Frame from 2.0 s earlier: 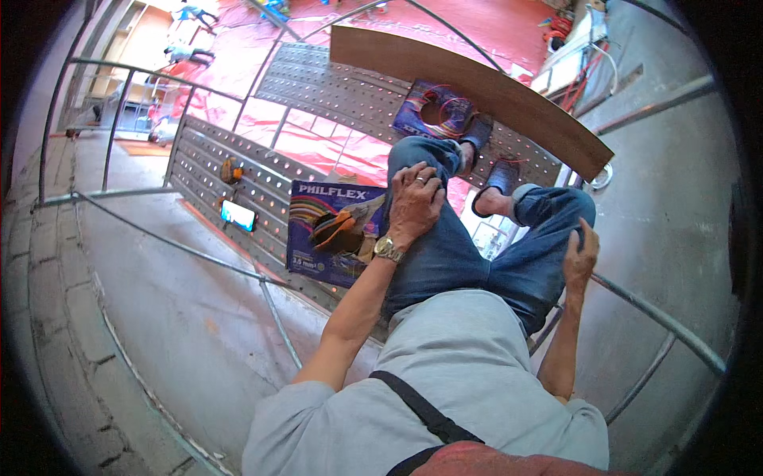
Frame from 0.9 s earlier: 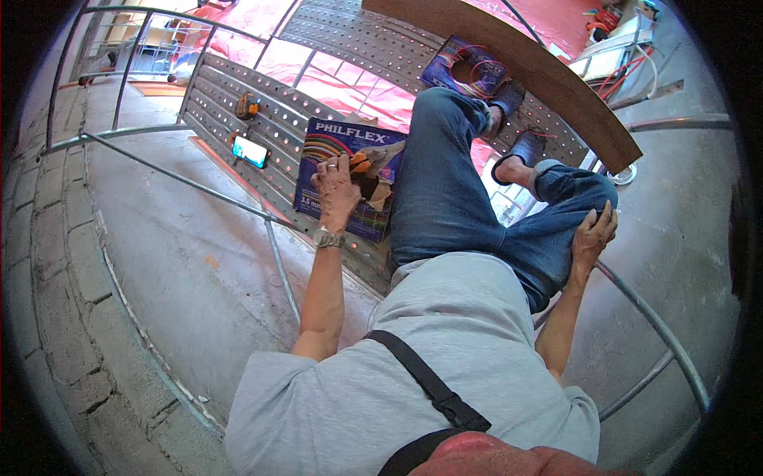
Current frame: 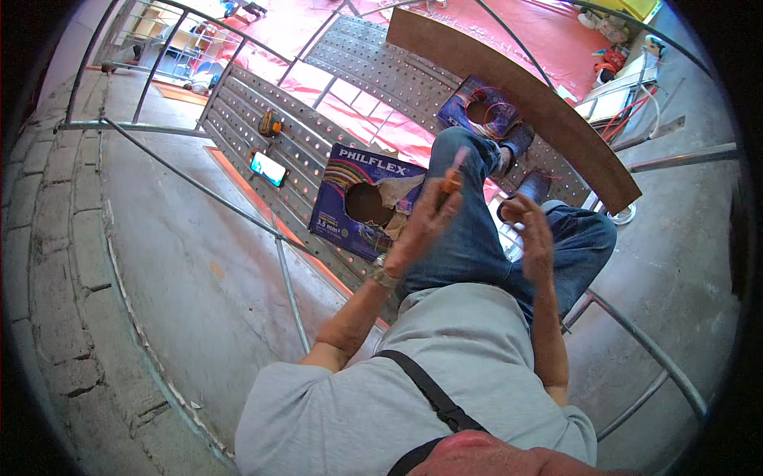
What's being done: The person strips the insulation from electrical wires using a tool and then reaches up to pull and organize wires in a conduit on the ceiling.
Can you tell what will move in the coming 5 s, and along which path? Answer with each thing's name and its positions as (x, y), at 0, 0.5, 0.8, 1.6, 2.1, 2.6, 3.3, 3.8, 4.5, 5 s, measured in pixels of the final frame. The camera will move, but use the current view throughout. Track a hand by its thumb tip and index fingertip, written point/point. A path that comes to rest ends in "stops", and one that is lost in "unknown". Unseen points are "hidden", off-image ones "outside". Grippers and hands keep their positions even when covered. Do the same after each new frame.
orange-handled combination pliers: (452, 181) (515, 229) (563, 221) (612, 264) (611, 259) (611, 258) (610, 254) (611, 259) (606, 251) (557, 229)
orange-handled long-nose pliers: hidden hidden hidden (256, 154) (256, 154) (256, 154) (256, 154) (255, 153) (245, 111) (462, 150)
black smartphone: (268, 168) (268, 168) (268, 168) (271, 167) (272, 167) (287, 162) (291, 167) stops
left hand: (457, 199)/(456, 191) (468, 258)/(479, 228) (273, 158)/(270, 150) (284, 157)/(255, 180) (284, 163)/(254, 177) (307, 166)/(276, 168) (272, 160)/(267, 157) (258, 157)/(256, 156) (252, 134)/(257, 126) (448, 185)/(461, 166)
right hand: (530, 217)/(520, 197) (520, 222)/(505, 212) (567, 223)/(557, 212) (615, 260)/(611, 248) (615, 257)/(611, 245) (614, 254)/(611, 242) (608, 253)/(607, 246) (608, 256)/(607, 247) (600, 250)/(603, 240) (549, 227)/(547, 219)

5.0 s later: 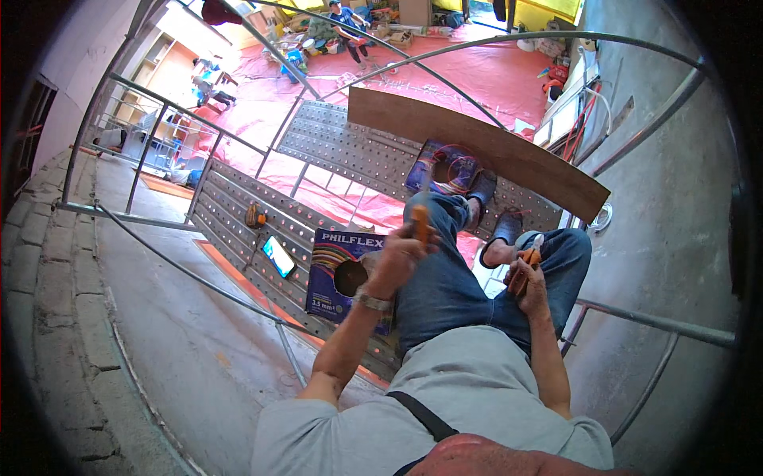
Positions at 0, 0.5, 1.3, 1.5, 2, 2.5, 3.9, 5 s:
orange-handled combination pliers: (529, 258) (532, 257) (521, 247) (534, 247) (533, 244) (526, 242) (528, 243) (512, 242)
orange-handled long-nose pliers: (421, 217) (514, 275) (503, 258) (499, 244) (491, 238) (503, 240) (501, 241) (496, 241)
left hand: (421, 248)/(430, 228) (501, 304)/(500, 296) (494, 273)/(499, 267) (500, 259)/(500, 257) (484, 233)/(483, 239) (492, 236)/(493, 246) (494, 240)/(492, 251) (494, 247)/(489, 252)
right hand: (524, 259)/(521, 252) (525, 256)/(521, 252) (513, 240)/(511, 241) (520, 246)/(523, 242) (525, 245)/(523, 239) (516, 243)/(515, 242) (521, 241)/(520, 243) (510, 245)/(503, 246)

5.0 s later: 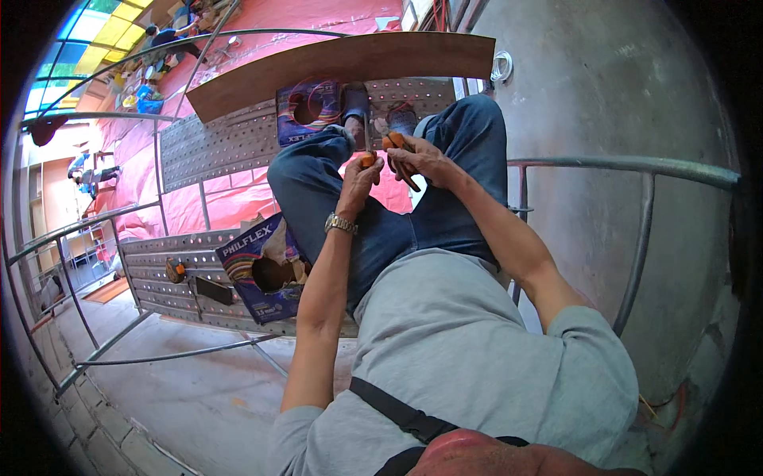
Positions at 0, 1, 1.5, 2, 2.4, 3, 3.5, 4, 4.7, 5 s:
orange-handled combination pliers: (395, 145) (401, 153) (412, 128) (406, 137) (407, 134) (409, 128) (416, 120) stops
right hand: (393, 150)/(389, 155) (398, 161)/(401, 163) (409, 142)/(411, 130) (411, 148)/(397, 129) (414, 143)/(400, 127) (415, 137)/(406, 121) (415, 137)/(417, 113) (413, 127)/(414, 116) stops

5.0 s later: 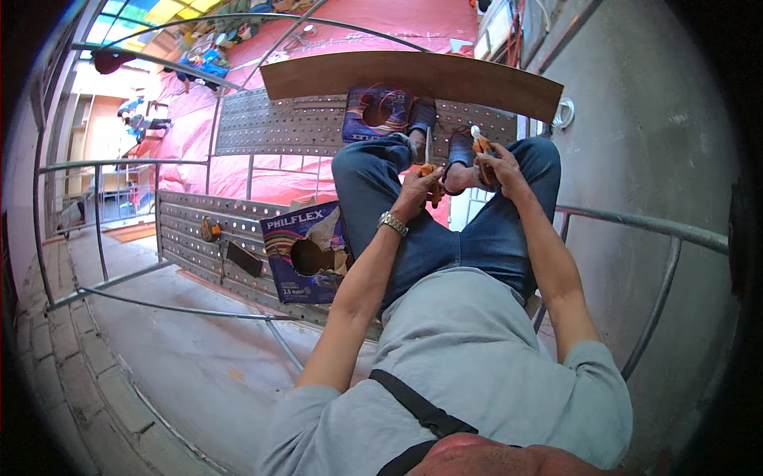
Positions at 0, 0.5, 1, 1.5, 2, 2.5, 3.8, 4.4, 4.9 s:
orange-handled combination pliers: (482, 146) (484, 149) (481, 147) (486, 148) (449, 184) hidden (417, 167) (424, 169) (425, 167)
orange-handled long-nose pliers: (428, 170) (434, 171) (429, 170) (431, 163) (437, 163) (455, 168) (454, 182) (469, 166) (465, 169)
left hand: (440, 170)/(440, 176) (446, 172)/(443, 185) (439, 167)/(438, 183) (438, 161)/(440, 176) (443, 164)/(446, 179) (460, 196)/(457, 186) (429, 177)/(433, 180) (437, 178)/(434, 181) (437, 172)/(434, 174)
right hand: (478, 154)/(481, 146) (481, 155)/(482, 147) (479, 153)/(482, 145) (482, 155)/(483, 150) (446, 165)/(444, 160) (444, 166)/(443, 175) (440, 187)/(440, 185) (458, 168)/(460, 168) (452, 168)/(454, 174)

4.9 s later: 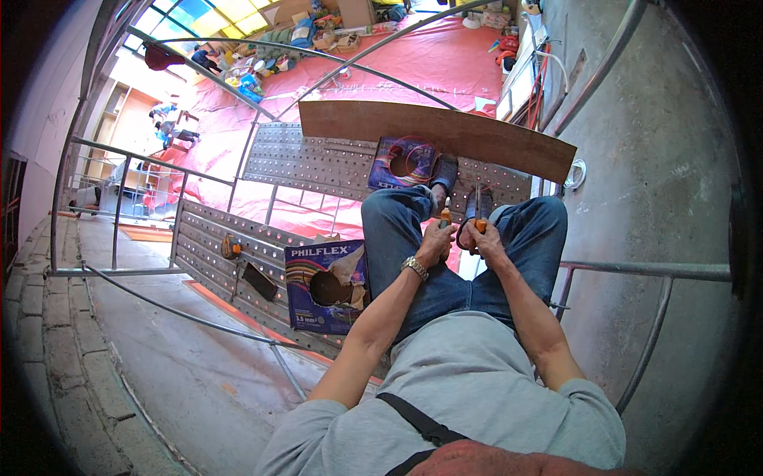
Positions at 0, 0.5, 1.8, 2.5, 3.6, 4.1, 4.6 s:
orange-handled combination pliers: (445, 219) (448, 222) (449, 211) (434, 210) (425, 207) stops
orange-handled long-nose pliers: (480, 224) (480, 224) (471, 234) (459, 235) stops
left hand: (455, 224)/(452, 226) (457, 230)/(454, 233) (462, 215)/(460, 215) (449, 216)/(446, 215) (440, 215)/(437, 214) stops
right hand: (469, 221)/(470, 228) (471, 222)/(470, 227) (460, 233)/(463, 235) (452, 238)/(451, 246) (444, 240)/(443, 243) (446, 238)/(441, 238) (447, 238)/(444, 245)

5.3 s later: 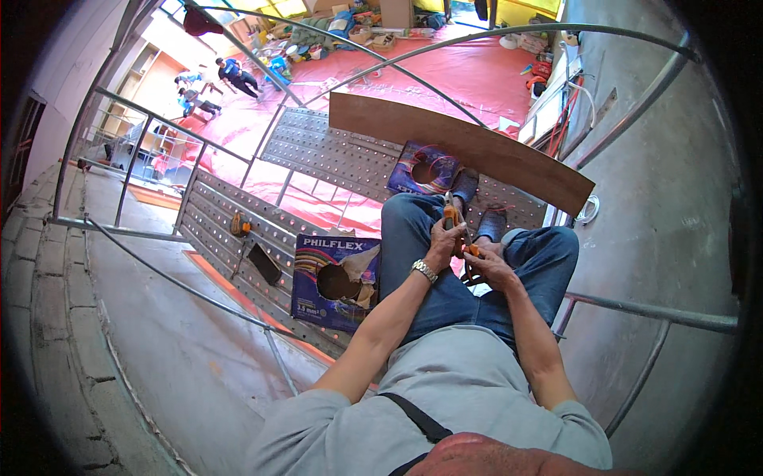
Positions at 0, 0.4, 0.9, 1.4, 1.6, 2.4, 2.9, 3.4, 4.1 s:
right hand: (466, 254)/(464, 257) (470, 254)/(465, 257) (472, 252)/(470, 258) (471, 251)/(467, 259) (470, 250)/(466, 259) (469, 249)/(468, 261) (466, 253)/(465, 253) (465, 261)/(472, 246) outside

